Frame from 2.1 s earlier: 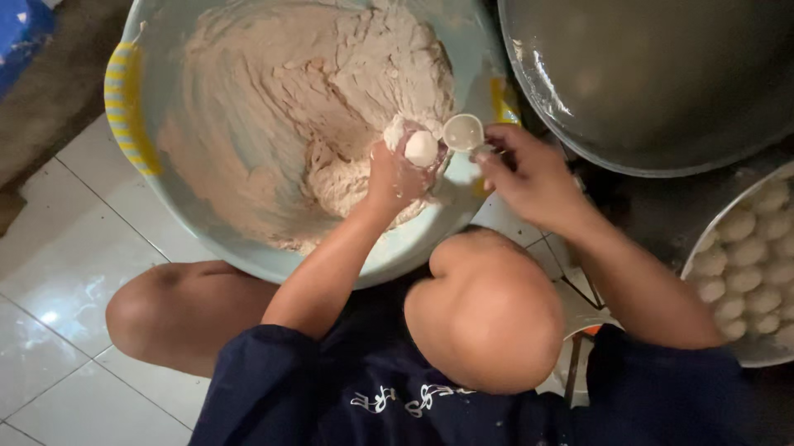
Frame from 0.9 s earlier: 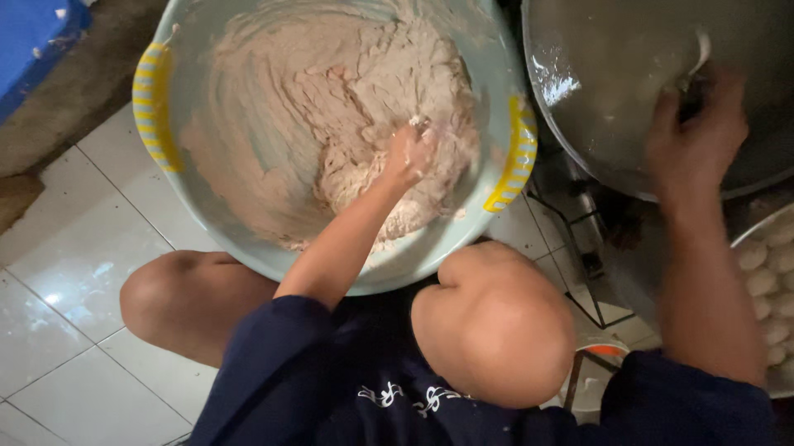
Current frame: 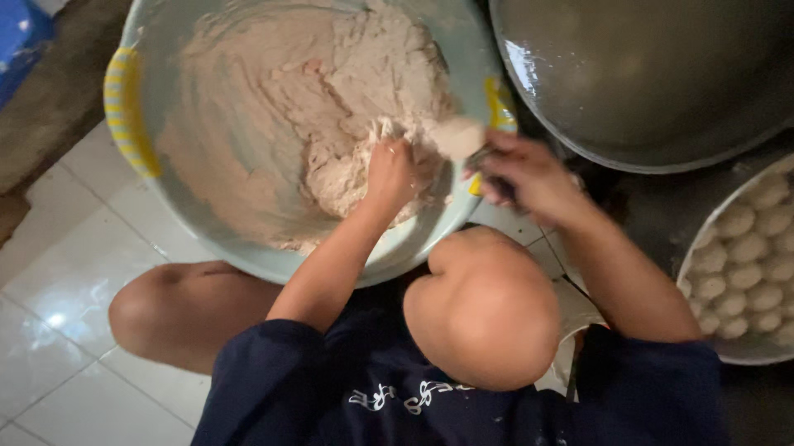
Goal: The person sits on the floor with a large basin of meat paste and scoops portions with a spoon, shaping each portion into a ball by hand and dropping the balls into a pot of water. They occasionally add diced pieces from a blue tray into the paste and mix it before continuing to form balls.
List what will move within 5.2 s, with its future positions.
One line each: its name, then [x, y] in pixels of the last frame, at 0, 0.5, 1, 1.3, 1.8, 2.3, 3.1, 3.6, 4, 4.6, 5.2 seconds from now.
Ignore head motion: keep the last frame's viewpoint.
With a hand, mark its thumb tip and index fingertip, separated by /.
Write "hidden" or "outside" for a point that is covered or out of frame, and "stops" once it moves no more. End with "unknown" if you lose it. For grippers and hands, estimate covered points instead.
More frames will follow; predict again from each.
small round scoop with dark handle: [466, 146] [675, 36] [547, 89] [485, 136] [516, 86] outside [480, 141] [629, 45] [644, 55] [501, 155] [589, 44]
mass of pink meat paste: [354, 111] [377, 109] [375, 112] [381, 104] [369, 103] [370, 98] [373, 104] [378, 109] [382, 110] [387, 122] [380, 121]
small meatball: hidden hidden hidden [461, 139] [510, 72] hidden hidden hidden hidden hidden hidden
small meatball: hidden hidden hidden hidden hidden hidden [468, 132] [622, 33] hidden hidden hidden
small meatball: hidden hidden hidden hidden hidden hidden hidden hidden hidden [483, 156] [577, 36]
left hand: [432, 161]/[409, 162] [330, 72]/[315, 85] [456, 132]/[442, 137] [465, 151]/[455, 129] [411, 146]/[385, 159] [409, 105]/[398, 122] [465, 155]/[455, 143] [399, 101]/[383, 115] [397, 79]/[411, 75] [489, 162]/[481, 152] [463, 141]/[449, 147]
right hand: [489, 162]/[470, 140] [669, 65]/[683, 34] [566, 131]/[565, 106] [503, 163]/[495, 123] [541, 102]/[520, 73] [586, 22]/[589, 6] [493, 158]/[477, 137] [631, 66]/[632, 38] [658, 91]/[660, 57] [521, 183]/[510, 149] [600, 54]/[602, 26]

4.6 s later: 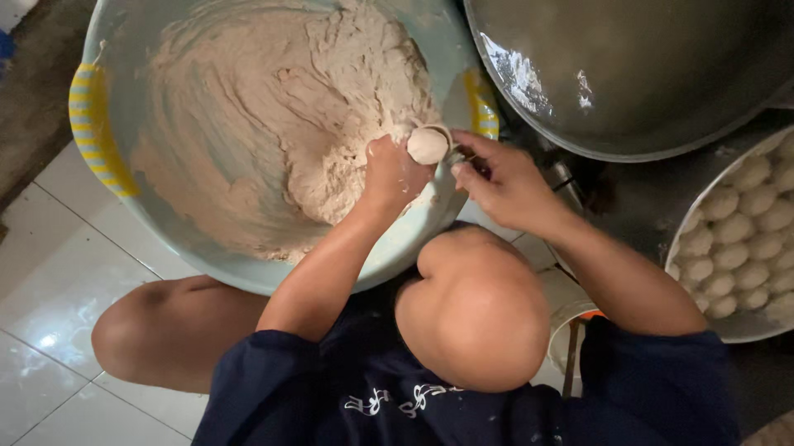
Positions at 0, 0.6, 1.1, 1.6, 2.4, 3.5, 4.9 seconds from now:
small round scoop with dark handle: [440, 144] [520, 31] [439, 129] [483, 76] [438, 129] [584, 27] outside
small meatball: [427, 146] [508, 24] hidden hidden hidden hidden hidden
small meatball: hidden hidden [422, 135] [475, 59] hidden hidden hidden
left hand: [436, 152]/[428, 142] [414, 132]/[403, 139] [435, 143]/[427, 129] [409, 167]/[398, 154] [433, 145]/[426, 133] [429, 166]/[404, 170] [406, 142]/[399, 140]
right hand: [460, 170]/[449, 137] [531, 41]/[530, 13] [456, 155]/[446, 115] [513, 92]/[493, 62] [456, 157]/[444, 114] [584, 73]/[595, 40] [576, 14]/outside

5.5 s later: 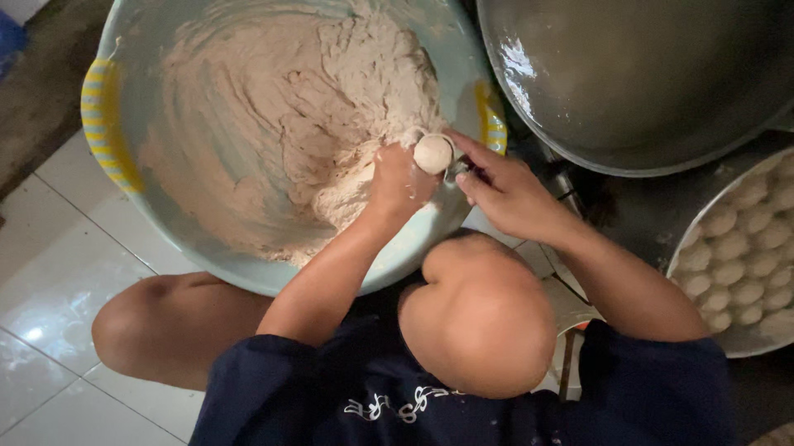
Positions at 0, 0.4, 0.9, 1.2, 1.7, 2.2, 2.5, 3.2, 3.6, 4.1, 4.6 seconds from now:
small round scoop with dark handle: [447, 157] [511, 105] [609, 61] [563, 68] [447, 149] [508, 65] outside [451, 122] [441, 138] outside [538, 49]
mass of pink meat paste: [337, 118] [344, 121] [355, 128] [348, 120] [346, 119] [348, 127] [353, 130] [342, 119] [342, 116] [343, 122] [342, 124]
small meatball: [432, 154] [506, 87] hidden hidden hidden hidden hidden hidden hidden hidden hidden
small meatball: hidden hidden hidden hidden [425, 153] [506, 46] outside hidden hidden hidden hidden
small meatball: hidden hidden hidden hidden hidden hidden hidden [416, 137] [429, 129] outside hidden
left hand: [441, 158]/[430, 147] [408, 164]/[382, 160] [341, 100]/[331, 107] [400, 130]/[389, 136] [438, 157]/[426, 144] [399, 155]/[382, 148] [344, 78]/[336, 95] [439, 136]/[419, 119] [429, 155]/[416, 147] [374, 77]/[356, 83] [421, 110]/[412, 110]
right hand: [464, 179]/[448, 131] [536, 118]/[509, 94] [610, 94]/[618, 68] [571, 114]/[578, 88] [465, 177]/[453, 143] [532, 79]/[511, 65] [580, 16]/outside [472, 152]/[465, 120] [461, 152]/[441, 134] [596, 18]/outside [546, 92]/[556, 71]

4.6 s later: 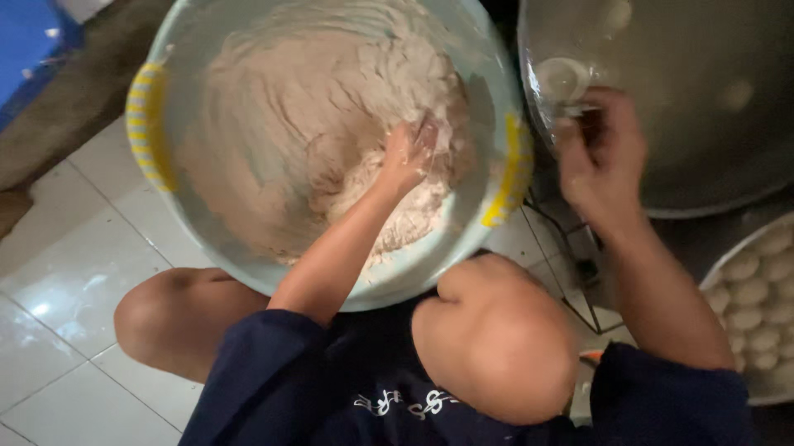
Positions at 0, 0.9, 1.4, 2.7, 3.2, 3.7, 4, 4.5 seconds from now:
small round scoop with dark handle: [562, 84] [572, 93] [647, 43] outside [262, 123] [373, 117] [410, 116] [464, 104]
mass of pink meat paste: [366, 136] [368, 143] [354, 135] [324, 187] [311, 217] [327, 189] [339, 169] [365, 146]
left hand: [443, 129]/[434, 127] [320, 62]/[291, 68] [472, 139]/[446, 100] [364, 202]/[338, 204] [353, 218]/[344, 176] [357, 220]/[338, 198] [361, 225]/[359, 196] [401, 210]/[377, 202]
right hand: [566, 125]/[578, 106] [581, 121]/[577, 105] [661, 103]/[671, 55] outside/[7, 173] unknown

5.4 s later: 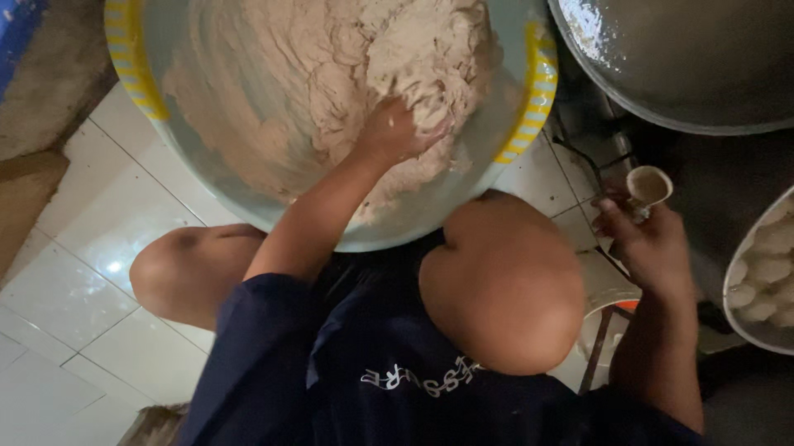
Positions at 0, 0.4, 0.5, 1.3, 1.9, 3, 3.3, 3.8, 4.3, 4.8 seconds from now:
small round scoop with dark handle: [646, 190] [612, 198] [602, 184] [575, 129] [534, 111] [534, 121] [528, 132] [522, 130] [525, 116] [524, 111]
mass of pink meat paste: [378, 87] [375, 68] [370, 72] [371, 66] [371, 66] [371, 66] [371, 66] [371, 66] [380, 68] [393, 77]
large stuffed meatball: hidden [421, 127] [417, 118] [436, 97] [470, 114] [521, 100] [510, 109] [510, 112] [515, 97] [515, 92]
left hand: [444, 126]/[429, 114] [443, 109]/[427, 90] [434, 103]/[418, 83] [460, 117]/[451, 91] [496, 133]/[474, 76] [492, 143]/[455, 71] [481, 140]/[471, 28] [513, 156]/[504, 26] [438, 154]/[431, 142] [465, 143]/[476, 129]
right hand: [606, 205]/[608, 195] [587, 210]/[600, 199] [583, 204]/[606, 195] [573, 168]/[598, 141] [545, 150]/[553, 110] [534, 130]/[517, 127] [526, 137]/[510, 130] [526, 141]/[509, 133] [530, 128]/[514, 122] [525, 121]/[510, 115]

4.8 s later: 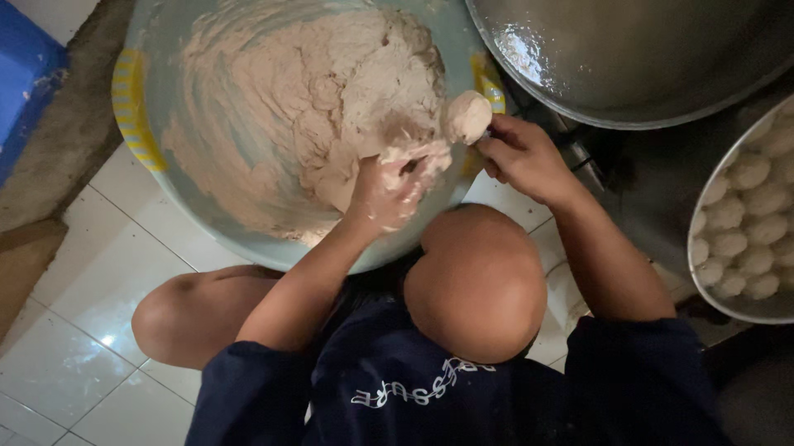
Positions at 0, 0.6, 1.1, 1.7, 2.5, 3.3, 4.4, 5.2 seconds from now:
small round scoop with dark handle: [479, 133] [472, 140] [475, 140] [469, 142] [461, 145] hidden [658, 10] [574, 19]
mass of pink meat paste: [347, 111] [347, 111] [347, 111] [347, 111] [347, 111] [347, 111] [347, 120] [352, 94]
large stuffed meatball: [468, 116] [460, 120] [465, 113] [453, 112] [450, 122] [453, 128] outside hidden
left hand: [430, 166]/[438, 153] [452, 173]/[450, 154] [449, 159]/[443, 125] [461, 171]/[442, 160] [436, 152]/[424, 94] [471, 156]/[443, 44] [350, 158]/[333, 141] [399, 153]/[382, 139]
right hand: [480, 141]/[467, 138] [472, 148]/[455, 141] [474, 145]/[459, 143] [465, 144]/[453, 146] [465, 155]/[449, 145] [467, 163]/[454, 157] [675, 29]/outside [556, 57]/[579, 50]

